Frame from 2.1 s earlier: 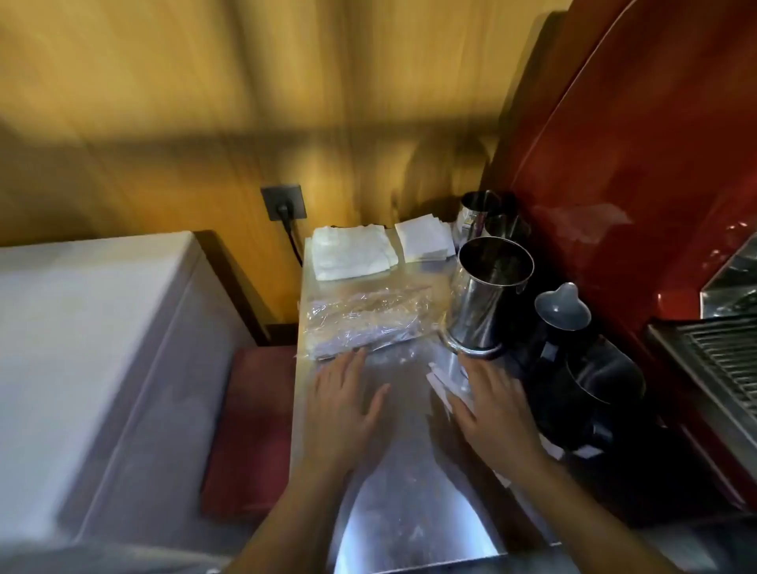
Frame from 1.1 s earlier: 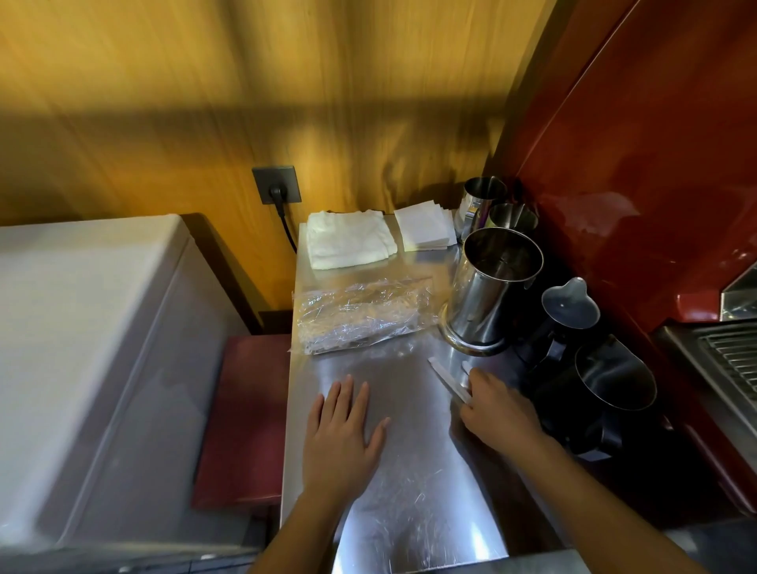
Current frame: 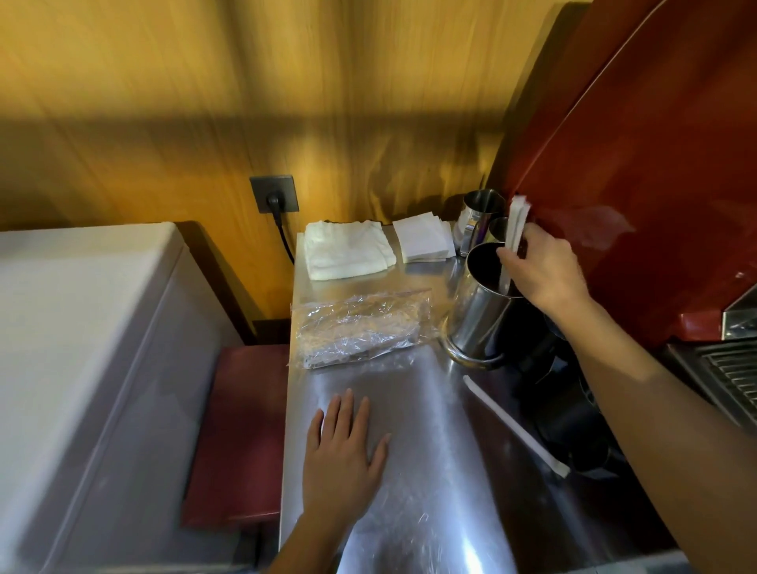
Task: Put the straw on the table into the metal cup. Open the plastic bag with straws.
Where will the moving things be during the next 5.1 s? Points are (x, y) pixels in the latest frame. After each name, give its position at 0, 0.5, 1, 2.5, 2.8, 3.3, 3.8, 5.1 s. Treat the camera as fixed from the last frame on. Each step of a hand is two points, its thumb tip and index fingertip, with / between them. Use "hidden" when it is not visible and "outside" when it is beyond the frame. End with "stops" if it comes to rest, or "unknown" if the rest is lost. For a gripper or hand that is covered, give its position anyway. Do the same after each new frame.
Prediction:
few paper-wrapped straws: (512, 246) (478, 268) stops
single paper-wrapped straw: (516, 427) (516, 427) (510, 450) hidden hidden hidden hidden hidden
clear plastic bag: (362, 328) (362, 328) (362, 328) (362, 328) (359, 327) (362, 356) (360, 355) (352, 294)
bundle of paper-wrapped straws: (360, 336) (360, 336) (360, 336) (360, 336) (360, 335) (364, 371) (360, 367) (315, 369)
left hand: (383, 440)/(364, 413) (383, 437)/(363, 406) (383, 438)/(363, 407) (361, 393)/(353, 406) (315, 327)/(291, 311) (309, 332)/(294, 334) (288, 314)/(293, 319) (282, 259)/(290, 263)
right hand: (504, 244)/(512, 245) (466, 337)/(472, 343) (480, 416)/(483, 407) (406, 309)/(407, 312) (398, 316)/(406, 295) (385, 317)/(403, 310) (395, 325)/(399, 326) (379, 245)/(433, 187)

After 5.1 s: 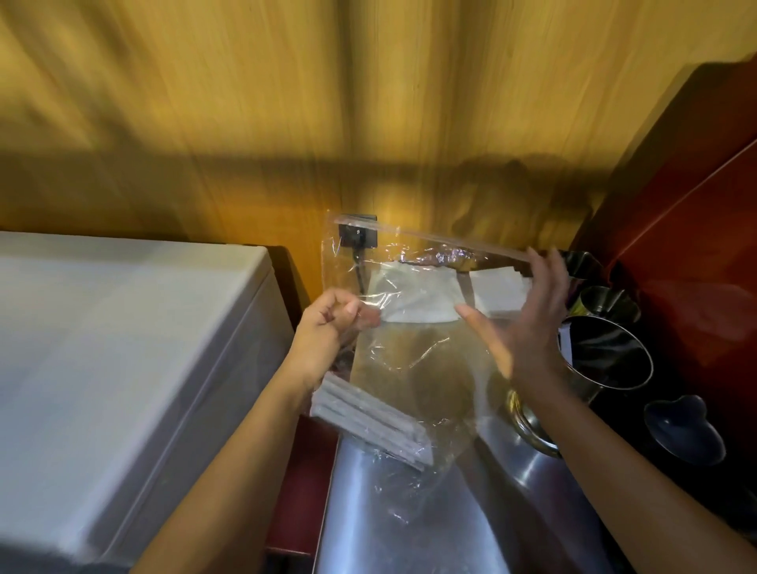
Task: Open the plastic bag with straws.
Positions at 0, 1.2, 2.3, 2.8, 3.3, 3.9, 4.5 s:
clear plastic bag: (420, 349) (415, 292) (392, 284) (360, 323) (392, 310) (405, 311) (402, 304)
bundle of paper-wrapped straws: (371, 421) (409, 403) (369, 402) (416, 389) (484, 366) stops
left hand: (356, 303)/(364, 309) (338, 278)/(331, 262) (501, 394)/(447, 371) (437, 307)/(438, 327) (423, 261)/(433, 285) (425, 253)/(415, 264) (369, 255)/(325, 180)
right hand: (456, 304)/(524, 252) (486, 271)/(500, 267) (453, 325)/(459, 330) (455, 359)/(462, 330) (502, 308)/(503, 311) (514, 310)/(510, 321) (507, 308)/(506, 314)

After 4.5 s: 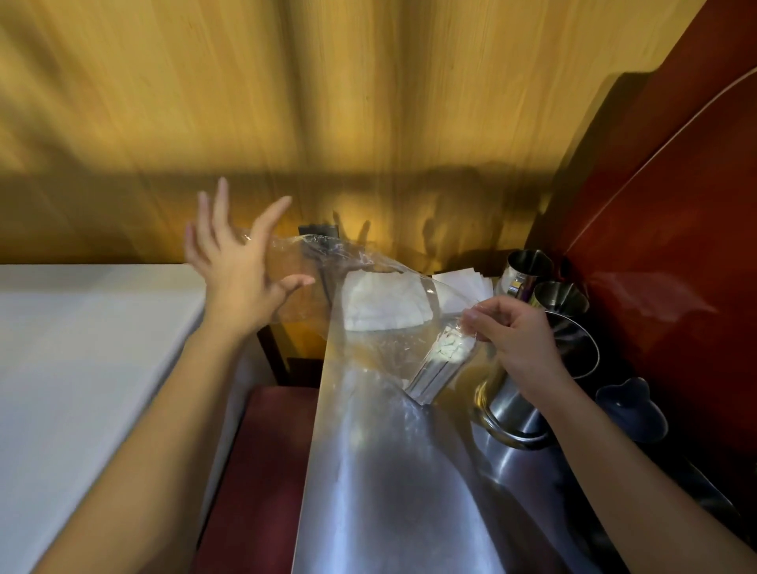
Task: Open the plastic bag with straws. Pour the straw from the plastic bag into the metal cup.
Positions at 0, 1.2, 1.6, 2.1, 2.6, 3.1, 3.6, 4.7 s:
few paper-wrapped straws: (521, 340) (521, 340) (521, 340) hidden hidden hidden (461, 359) (466, 355)
clear plastic bag: (361, 314) (356, 357) (357, 344) (370, 318) (422, 293) (350, 300) (283, 272) (577, 218)
bundle of paper-wrapped straws: (440, 365) (418, 366) (377, 386) (396, 378) (430, 368) (352, 386) (287, 369) (588, 349)
tall metal cup: (529, 385) (529, 385) (529, 385) (529, 385) (529, 385) (526, 391) (469, 400) (478, 395)
left hand: (325, 268)/(275, 195) (304, 301)/(305, 305) (298, 288)/(300, 296) (304, 252)/(305, 257) (363, 202)/(358, 209) (338, 210)/(327, 219) (258, 169)/(261, 170) (465, 98)/(469, 93)
right hand: (463, 310)/(463, 316) (459, 294)/(456, 300) (428, 313)/(442, 310) (440, 337)/(441, 335) (509, 333)/(514, 336) (520, 364)/(516, 360) (423, 361)/(446, 324) outside

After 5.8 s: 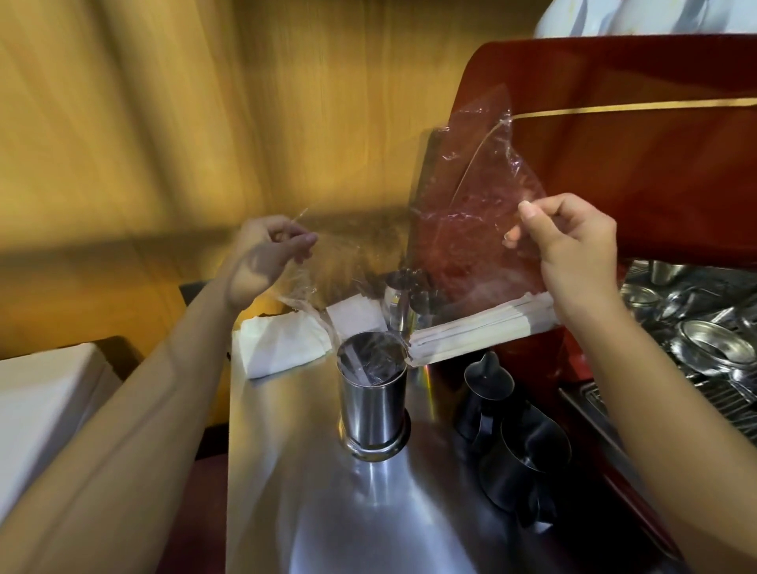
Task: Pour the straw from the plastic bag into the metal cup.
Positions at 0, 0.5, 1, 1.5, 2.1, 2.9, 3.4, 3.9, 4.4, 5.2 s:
clear plastic bag: (414, 249) (372, 247) (338, 269) (345, 279) (329, 298) (303, 258) (322, 253) (334, 229) (341, 250) (349, 202)
bundle of paper-wrapped straws: (483, 330) (449, 314) (396, 339) (390, 335) (386, 335) (380, 300) (368, 318) (365, 317) (348, 341) (365, 357)
left hand: (317, 237)/(315, 243) (284, 280)/(283, 274) (295, 235)/(296, 233) (274, 245)/(278, 246) (256, 276)/(254, 276) (231, 252)/(231, 255) (265, 221)/(260, 224) (250, 225)/(243, 219) (289, 346)/(291, 313) (289, 281)/(282, 271)
right hand: (522, 201)/(518, 216) (440, 178)/(441, 197) (384, 194)/(387, 210) (467, 220)/(491, 209) (415, 280)/(414, 274) (399, 211)/(399, 209) (406, 231)/(405, 235) (433, 194)/(435, 198) (401, 239)/(409, 237) (393, 235)/(394, 245)

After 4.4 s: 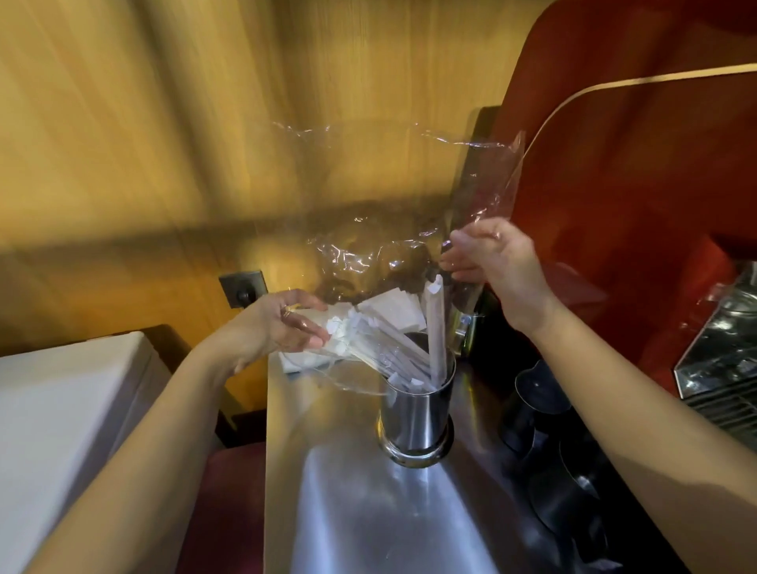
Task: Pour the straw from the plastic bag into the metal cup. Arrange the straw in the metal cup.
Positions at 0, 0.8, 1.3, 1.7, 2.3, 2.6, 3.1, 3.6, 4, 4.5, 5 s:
clear plastic bag: (384, 249) (395, 195) (359, 183) (330, 146) (293, 315) (298, 434) (340, 540) (363, 545) (373, 524) stops
bundle of paper-wrapped straws: (390, 347) (409, 364) (409, 364) (409, 364) (409, 364) (409, 364) (409, 364) (409, 364) (409, 364) (404, 361) (412, 350)
left hand: (327, 349)/(329, 313) (328, 280)/(321, 270) (288, 274)/(283, 271) (236, 226)/(242, 233) (178, 333)/(182, 350) (201, 466)/(203, 483) (256, 552)/(255, 570) (244, 533)/(225, 529) (351, 417)/(327, 398) (423, 381)/(385, 338) (412, 363)/(406, 325)
right hand: (452, 235)/(460, 233) (443, 231)/(444, 242) (448, 238)/(448, 232) (448, 162)/(447, 158) (383, 275)/(388, 282) (357, 384)/(357, 389) (397, 463)/(402, 467) (426, 465)/(434, 477) (456, 405)/(451, 408) (424, 371)/(418, 327) (414, 372)/(419, 299)

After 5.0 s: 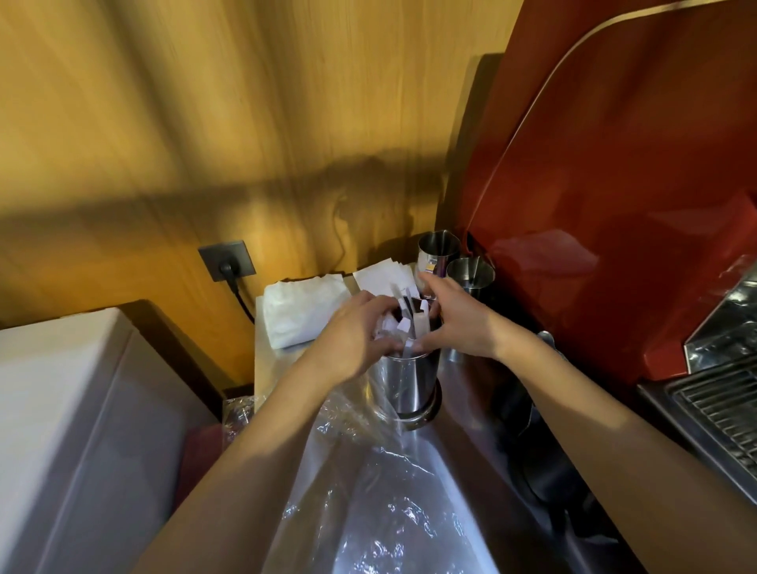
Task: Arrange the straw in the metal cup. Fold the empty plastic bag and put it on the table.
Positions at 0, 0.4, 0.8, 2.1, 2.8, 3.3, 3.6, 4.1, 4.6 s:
clear plastic bag: (367, 491) (367, 491) (367, 491) (367, 491) (348, 534) (339, 504) (324, 468) (349, 524) (337, 517)
bundle of paper-wrapped straws: (405, 325) (404, 324) (396, 329) hidden (440, 319) stops
left hand: (404, 339)/(398, 299) (393, 320)/(411, 305) (398, 303)/(379, 276) (332, 323)/(336, 326) (256, 512)/(246, 523) (239, 509)/(239, 527) (208, 501)/(224, 503) (244, 513)/(230, 482) (271, 440)/(264, 399)
right hand: (406, 349)/(412, 271) (406, 341)/(401, 313) (399, 329)/(399, 286) (402, 309)/(400, 310) (404, 452)/(412, 442) (398, 461)/(397, 458) (408, 434)/(395, 430) (439, 432)/(421, 447) (365, 466)/(359, 462)

